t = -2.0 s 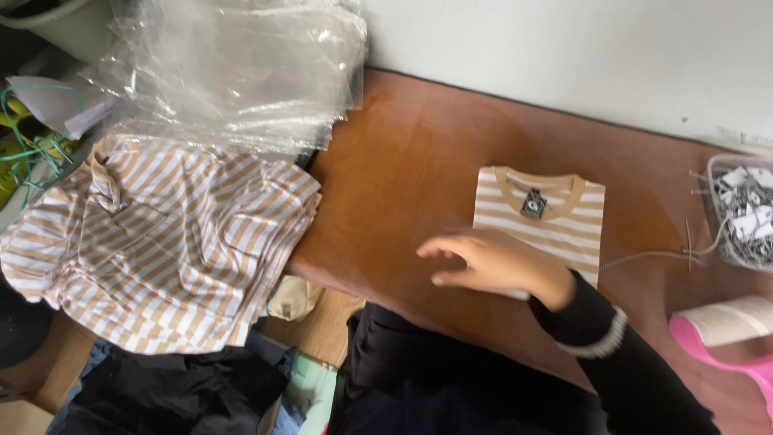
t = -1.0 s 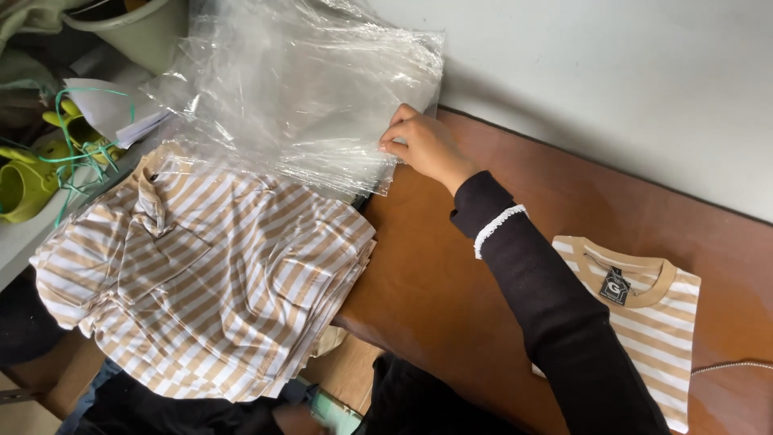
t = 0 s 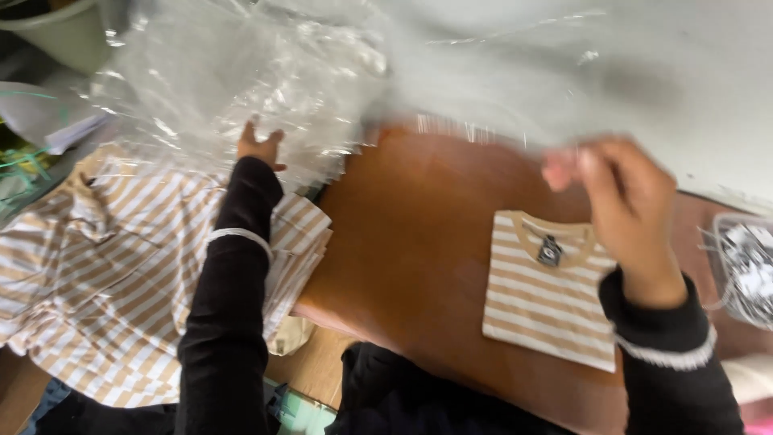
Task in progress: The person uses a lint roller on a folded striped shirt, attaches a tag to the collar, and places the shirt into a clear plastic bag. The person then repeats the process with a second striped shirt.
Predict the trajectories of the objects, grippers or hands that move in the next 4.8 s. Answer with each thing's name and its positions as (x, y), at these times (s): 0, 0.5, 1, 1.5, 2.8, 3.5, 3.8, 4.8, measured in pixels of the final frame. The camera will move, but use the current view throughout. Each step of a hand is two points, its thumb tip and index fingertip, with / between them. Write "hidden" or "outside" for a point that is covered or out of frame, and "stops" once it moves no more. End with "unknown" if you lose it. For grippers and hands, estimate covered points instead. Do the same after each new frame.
folded tan and white striped shirt: (553, 290) (553, 290) (553, 290) (553, 290) (553, 290) (556, 292) (591, 292) (490, 285)
clear plastic bag: (483, 79) (432, 312) (592, 328) (589, 293) (495, 269) (453, 208) (482, 211) (479, 227)
left hand: (281, 131)/(257, 117) (324, 228)/(308, 161) (422, 389)/(338, 341) (383, 256)/(390, 266) (428, 220)/(414, 186) (424, 157)/(446, 112) (463, 194)/(454, 134) (470, 278)/(461, 242)
right hand: (581, 154)/(560, 158) (603, 336)/(582, 329) outside outside (584, 297)/(594, 275) (578, 264)/(597, 271) (627, 268)/(614, 247) (544, 319)/(561, 280)

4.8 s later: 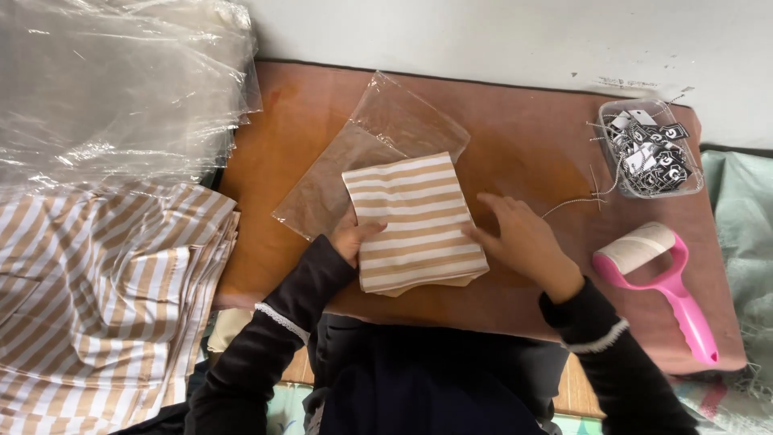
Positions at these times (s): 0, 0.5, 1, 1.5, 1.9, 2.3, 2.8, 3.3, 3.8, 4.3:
folded tan and white striped shirt: (414, 224) (413, 225) (448, 220) (591, 251) (531, 278) (515, 276) (475, 262) (474, 264) (470, 226) (493, 202)
clear plastic bag: (368, 151) (368, 151) (368, 151) (385, 199) (373, 196) (371, 190) (379, 190) (392, 200) (405, 160) (507, 147)
left hand: (390, 222)/(377, 189) (388, 236)/(353, 176) (436, 222)/(422, 170) (354, 235)/(380, 229) (452, 251)/(426, 220) (436, 225)/(426, 220) (427, 216)/(414, 226) (460, 241)/(443, 247) (514, 253)/(497, 253) (551, 280)/(550, 273)
right hand: (463, 241)/(472, 200) (449, 225)/(456, 204) (458, 244)/(459, 220) (604, 300)/(612, 271) (563, 328)/(555, 303) (552, 324)/(538, 301) (529, 305)/(517, 284) (515, 290)/(507, 283) (505, 276)/(499, 261) (510, 271)/(516, 257)

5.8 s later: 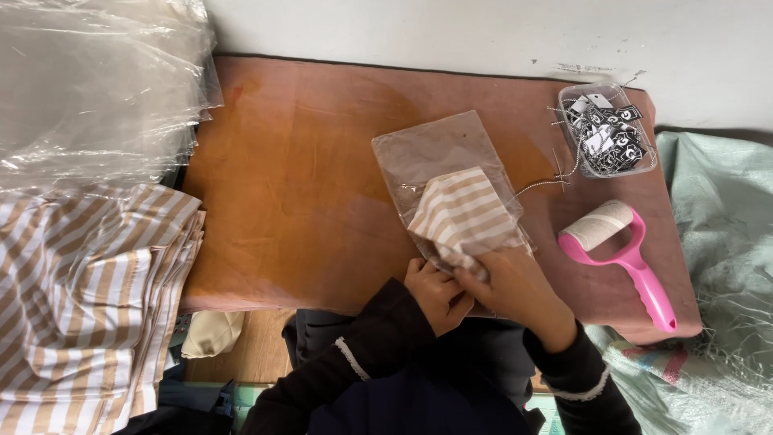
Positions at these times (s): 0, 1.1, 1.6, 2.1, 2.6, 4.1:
folded tan and white striped shirt: (465, 220) (449, 205) (444, 183) (444, 184) (402, 158) (363, 133)
clear plastic bag: (449, 193) (446, 193) (445, 192) (450, 202) (411, 171) (374, 145)
left hand: (475, 286)/(468, 292) (473, 286)/(471, 289) (473, 290)/(470, 291) (400, 206)/(385, 175) (336, 110)/(334, 86) (396, 191)/(388, 165)
right hand: (457, 268)/(472, 263) (467, 239)/(449, 229) (443, 226)/(436, 188) (442, 248)/(446, 202) (417, 238)/(405, 201) (417, 181)/(418, 179)

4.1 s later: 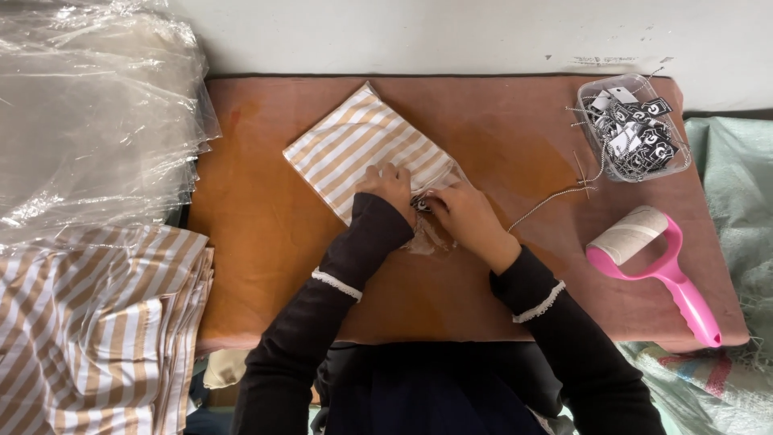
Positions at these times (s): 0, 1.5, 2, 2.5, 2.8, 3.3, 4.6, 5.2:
folded tan and white striped shirt: (368, 155) (375, 166) (375, 176) stops
clear plastic bag: (380, 167) (386, 177) (391, 187) (388, 190) (393, 195) (392, 197) stops
left hand: (407, 212)/(396, 186) (413, 150)/(392, 108) (404, 263)/(409, 203) (395, 277)/(397, 264) (407, 295)/(402, 283) (407, 288)/(400, 291) (391, 315)/(394, 321) (435, 253)/(444, 219)
right hand: (429, 203)/(430, 201) (414, 238)/(410, 204) (459, 265)/(462, 228) (487, 211)/(486, 191) (490, 220)/(491, 210) (494, 226)/(490, 220) (495, 241)/(494, 232) (465, 265)/(472, 257)

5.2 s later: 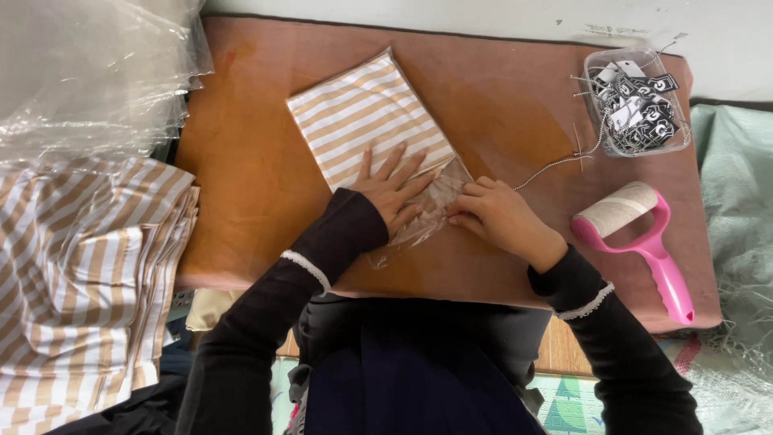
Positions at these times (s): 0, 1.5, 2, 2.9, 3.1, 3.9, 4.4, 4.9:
folded tan and white striped shirt: (368, 128) (368, 128) (368, 128) (368, 128) (385, 135) stops
clear plastic bag: (384, 151) (381, 156) (383, 155) (390, 156) (395, 160) (395, 165) stops
left hand: (422, 206)/(435, 173) (423, 212)/(436, 177) (423, 216)/(438, 178) (425, 218)/(442, 183) (424, 225)/(444, 191) (371, 201)/(366, 158) (372, 134)/(356, 90) (365, 183)/(360, 136)
right hand: (451, 222)/(459, 215) (449, 237)/(448, 233) (483, 234)/(481, 226) (485, 223)/(489, 225) (495, 230)/(495, 231) (430, 193)/(424, 160) (394, 135)/(396, 97) (432, 159)/(422, 136)

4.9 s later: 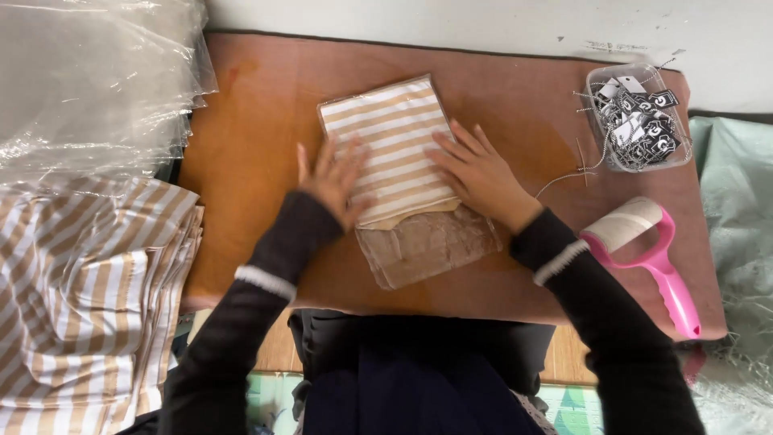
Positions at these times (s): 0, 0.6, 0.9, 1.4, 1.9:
folded tan and white striped shirt: (390, 151) (390, 151) (400, 177) (398, 183) (398, 183)
clear plastic bag: (405, 181) (405, 183) (408, 206) (403, 191) (401, 183)
left hand: (371, 199)/(366, 152) (373, 267)/(368, 264) (363, 280)/(369, 273) (357, 262)/(367, 255) (346, 230)/(357, 227)
right hand: (438, 174)/(428, 151) (509, 243)/(489, 232) (501, 275)/(474, 251) (480, 265)/(463, 238) (480, 206)/(472, 204)

